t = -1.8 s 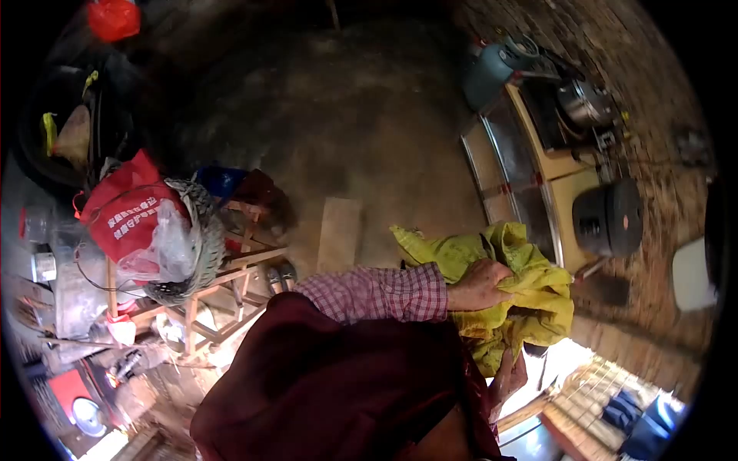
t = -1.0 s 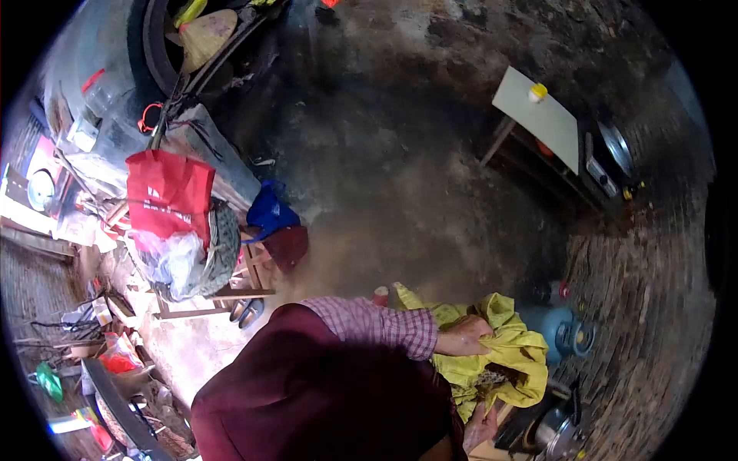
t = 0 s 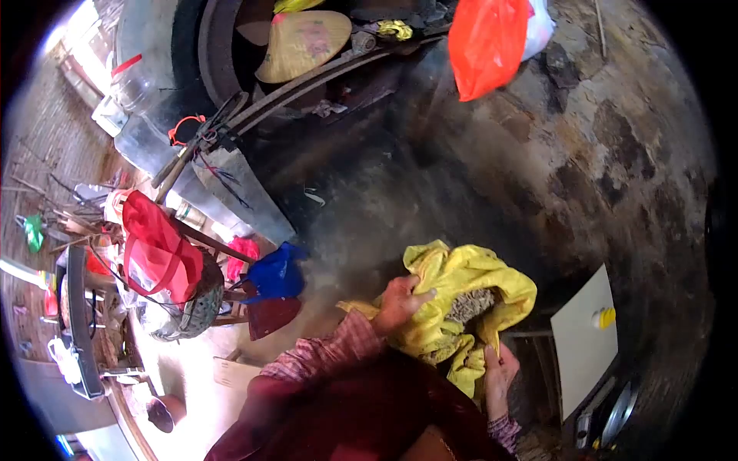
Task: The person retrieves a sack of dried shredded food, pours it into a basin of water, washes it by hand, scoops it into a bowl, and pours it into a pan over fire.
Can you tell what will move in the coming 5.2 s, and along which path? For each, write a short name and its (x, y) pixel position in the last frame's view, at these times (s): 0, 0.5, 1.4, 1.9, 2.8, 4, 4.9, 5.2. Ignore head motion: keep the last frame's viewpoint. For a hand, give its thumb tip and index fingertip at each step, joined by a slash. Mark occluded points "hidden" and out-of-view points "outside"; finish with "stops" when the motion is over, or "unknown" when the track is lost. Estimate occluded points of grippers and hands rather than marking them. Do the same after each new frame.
yellow woven sack: (455, 307) (410, 115) (370, 15) (370, 9) (356, 4) (341, 5) stops
left hand: (429, 293)/(426, 288) (376, 63)/(381, 61) outside outside (371, 298)/(376, 300) (470, 320)/(471, 318) (402, 418)/(405, 413) (402, 428)/(406, 426)
right hand: (491, 347)/(488, 339) (453, 87)/(450, 85) outside outside outside (352, 174)/(355, 176) (283, 311)/(287, 308) (233, 369)/(239, 368)

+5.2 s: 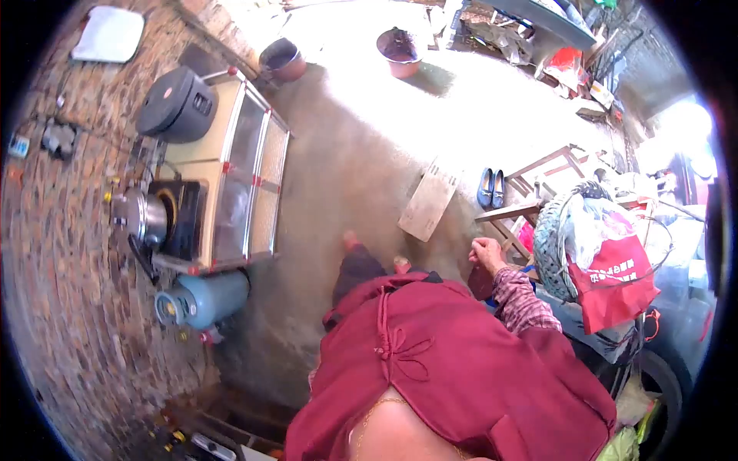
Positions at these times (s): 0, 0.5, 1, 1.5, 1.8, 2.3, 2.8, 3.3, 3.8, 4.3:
left hand: (324, 343)/(323, 346) (260, 195)/(260, 198) (333, 103)/(331, 107) (357, 87)/(352, 90) (393, 52)/(387, 55) (462, 19)/(459, 21) (519, 11)/(514, 14) outside (534, 0)/outside (538, 5)/(535, 2)
right hand: (474, 242)/(470, 246) (437, 233)/(434, 236) (454, 198)/(454, 204) (507, 126)/(501, 130) (507, 108)/(503, 112) (539, 89)/(533, 90) (572, 81)/(570, 84) (572, 22)/(572, 25) (565, 7)/(567, 9) (552, 11)/(554, 13)

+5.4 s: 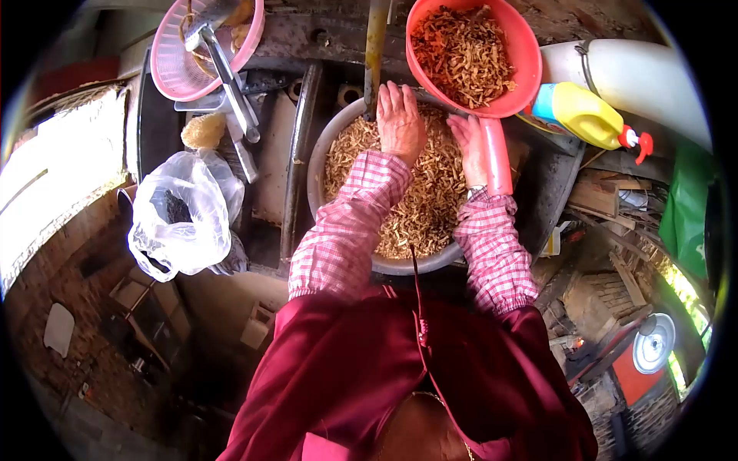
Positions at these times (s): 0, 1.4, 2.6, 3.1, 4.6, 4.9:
dried shredded food strips: (415, 190) (405, 182) (404, 197) (403, 206) (394, 195) (392, 188)
left hand: (416, 117)/(403, 85) (366, 139)/(361, 125) (392, 166)/(387, 141) (408, 187)/(401, 178) (329, 184)/(326, 170) (317, 153)/(318, 142)
right hand: (474, 116)/(468, 109) (456, 111)/(443, 108) (415, 131)/(412, 119) (417, 176)/(413, 176) (409, 212)/(407, 195) (436, 125)/(443, 113)

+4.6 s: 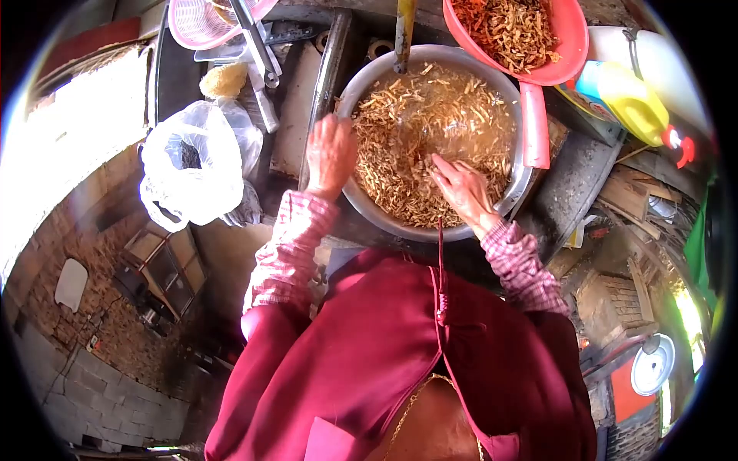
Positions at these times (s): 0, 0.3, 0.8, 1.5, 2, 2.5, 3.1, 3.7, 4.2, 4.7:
dried shredded food strips: (421, 156) (420, 148) (420, 154) (431, 159) (422, 158) (435, 155) (435, 155) (425, 145) (437, 155) (430, 138)
left hand: (352, 137)/(350, 121) (342, 103)/(344, 92) (350, 124)/(351, 115) (400, 140)/(383, 128) (406, 149)/(408, 141) (386, 186)/(370, 163) (398, 180)/(398, 170) (400, 176)/(398, 191) (431, 167)/(439, 163) (406, 144)/(372, 116)
right hand: (436, 174)/(435, 157) (472, 87)/(480, 76) (411, 152)/(408, 139) (475, 146)/(484, 145) (436, 166)/(439, 153) (528, 130)/(529, 115) (465, 189)/(468, 180) (482, 155)/(491, 148) (452, 175)/(450, 157) (459, 105)/(467, 88)

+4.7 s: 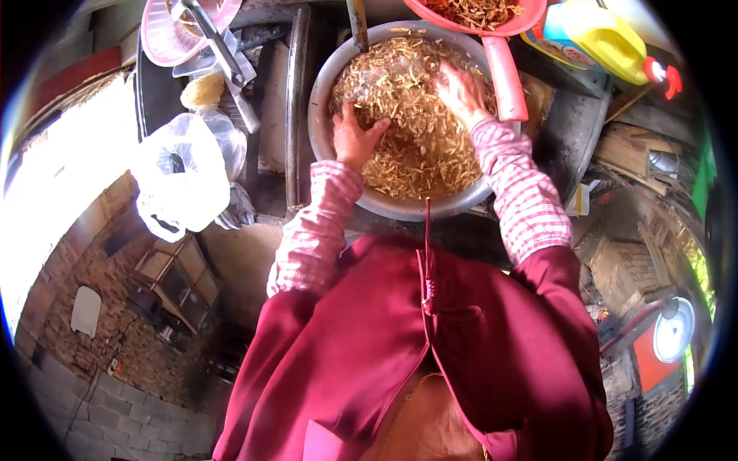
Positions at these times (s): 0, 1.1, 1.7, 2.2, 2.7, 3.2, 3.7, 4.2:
dried shredded food strips: (409, 115) (416, 121) (417, 119) (413, 120) (410, 126) (417, 129) (415, 128) (413, 138)
left hand: (385, 124)/(348, 102) (417, 93)/(408, 63) (395, 50)/(375, 19) (410, 89)/(409, 68) (383, 86)/(373, 63) (404, 99)/(400, 80) (395, 94)/(385, 72) (383, 139)/(377, 112)
right hand: (433, 77)/(439, 60) (426, 74)/(424, 59) (489, 43)/(473, 36) (431, 56)/(422, 54) (399, 67)/(393, 64) (437, 88)/(434, 77) (421, 66)/(424, 63) (414, 79)/(412, 62)

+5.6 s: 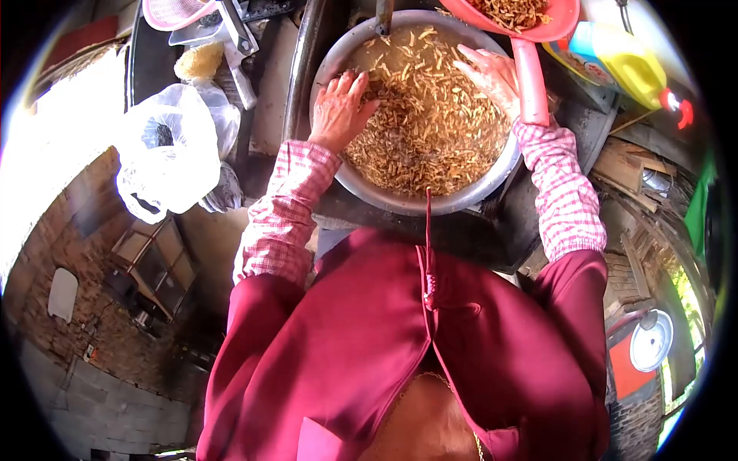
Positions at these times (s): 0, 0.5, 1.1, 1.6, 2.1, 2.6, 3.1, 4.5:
dried shredded food strips: (417, 127) (421, 128) (420, 132) (418, 155) (411, 153) (410, 155) (412, 166) outside
left hand: (377, 102)/(365, 73) (385, 118)/(369, 103) (387, 130)/(374, 134) (385, 132)/(391, 139) (389, 134)/(402, 140) (374, 137)/(392, 140) (377, 146)/(402, 145) outside
right hand: (463, 68)/(462, 51) (469, 108)/(479, 106) (462, 132)/(470, 136) (453, 142)/(461, 148) (434, 139)/(442, 137) (432, 144)/(444, 127) (439, 150)/(451, 136) outside

